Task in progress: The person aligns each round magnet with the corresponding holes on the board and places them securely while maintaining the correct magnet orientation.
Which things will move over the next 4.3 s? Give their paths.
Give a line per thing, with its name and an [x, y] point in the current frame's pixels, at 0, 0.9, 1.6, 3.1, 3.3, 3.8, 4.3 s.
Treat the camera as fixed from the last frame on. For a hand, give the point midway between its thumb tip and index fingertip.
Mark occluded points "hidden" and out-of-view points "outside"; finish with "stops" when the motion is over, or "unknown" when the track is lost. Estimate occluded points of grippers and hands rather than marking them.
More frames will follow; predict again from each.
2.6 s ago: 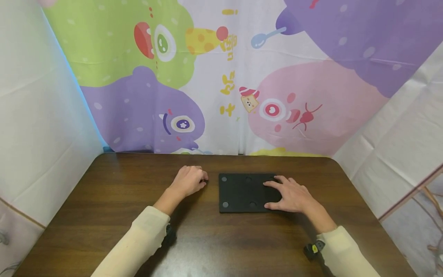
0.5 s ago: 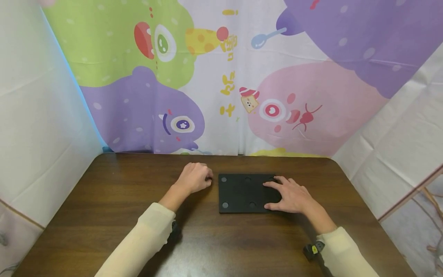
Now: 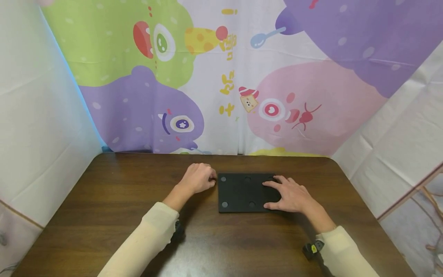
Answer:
round dark gray magnet: [213, 179] [221, 178] [227, 178] [240, 176] [242, 176] [245, 176] [247, 177]
left hand: [213, 178] [220, 177] [226, 177] [238, 174] [239, 174] [243, 174] [245, 174]

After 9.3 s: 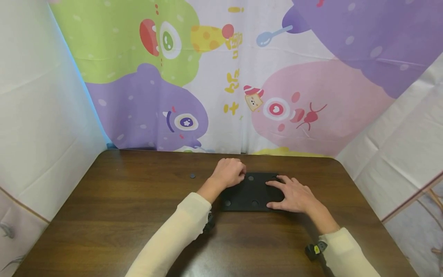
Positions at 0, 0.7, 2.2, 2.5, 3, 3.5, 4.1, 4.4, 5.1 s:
left hand: [240, 172] [234, 172] [224, 177] [222, 178] [217, 179] [213, 179] [206, 176] [201, 174] [194, 171]

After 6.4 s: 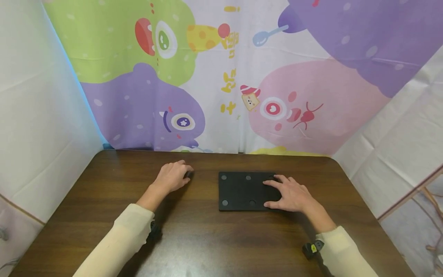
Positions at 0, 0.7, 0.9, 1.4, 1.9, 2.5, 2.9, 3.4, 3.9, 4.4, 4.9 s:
round dark gray magnet: [189, 175] [189, 175] [189, 176] [188, 176] [188, 176] [189, 175] [192, 177] [200, 180] [208, 183] [214, 185] [223, 187]
left hand: [191, 173] [191, 175] [190, 175] [189, 175] [188, 175] [189, 174] [192, 176] [199, 178] [207, 182] [213, 183] [222, 185]

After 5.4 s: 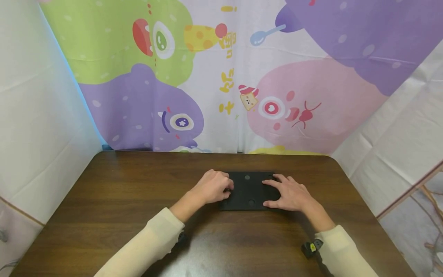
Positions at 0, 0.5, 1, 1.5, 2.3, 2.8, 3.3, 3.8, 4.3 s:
round dark gray magnet: [228, 190] [236, 192] [243, 196] [248, 199] [250, 202] hidden hidden hidden [251, 203]
left hand: [228, 189] [235, 191] [241, 195] [246, 198] [249, 199] [249, 200] [249, 200] [248, 199] [243, 192]

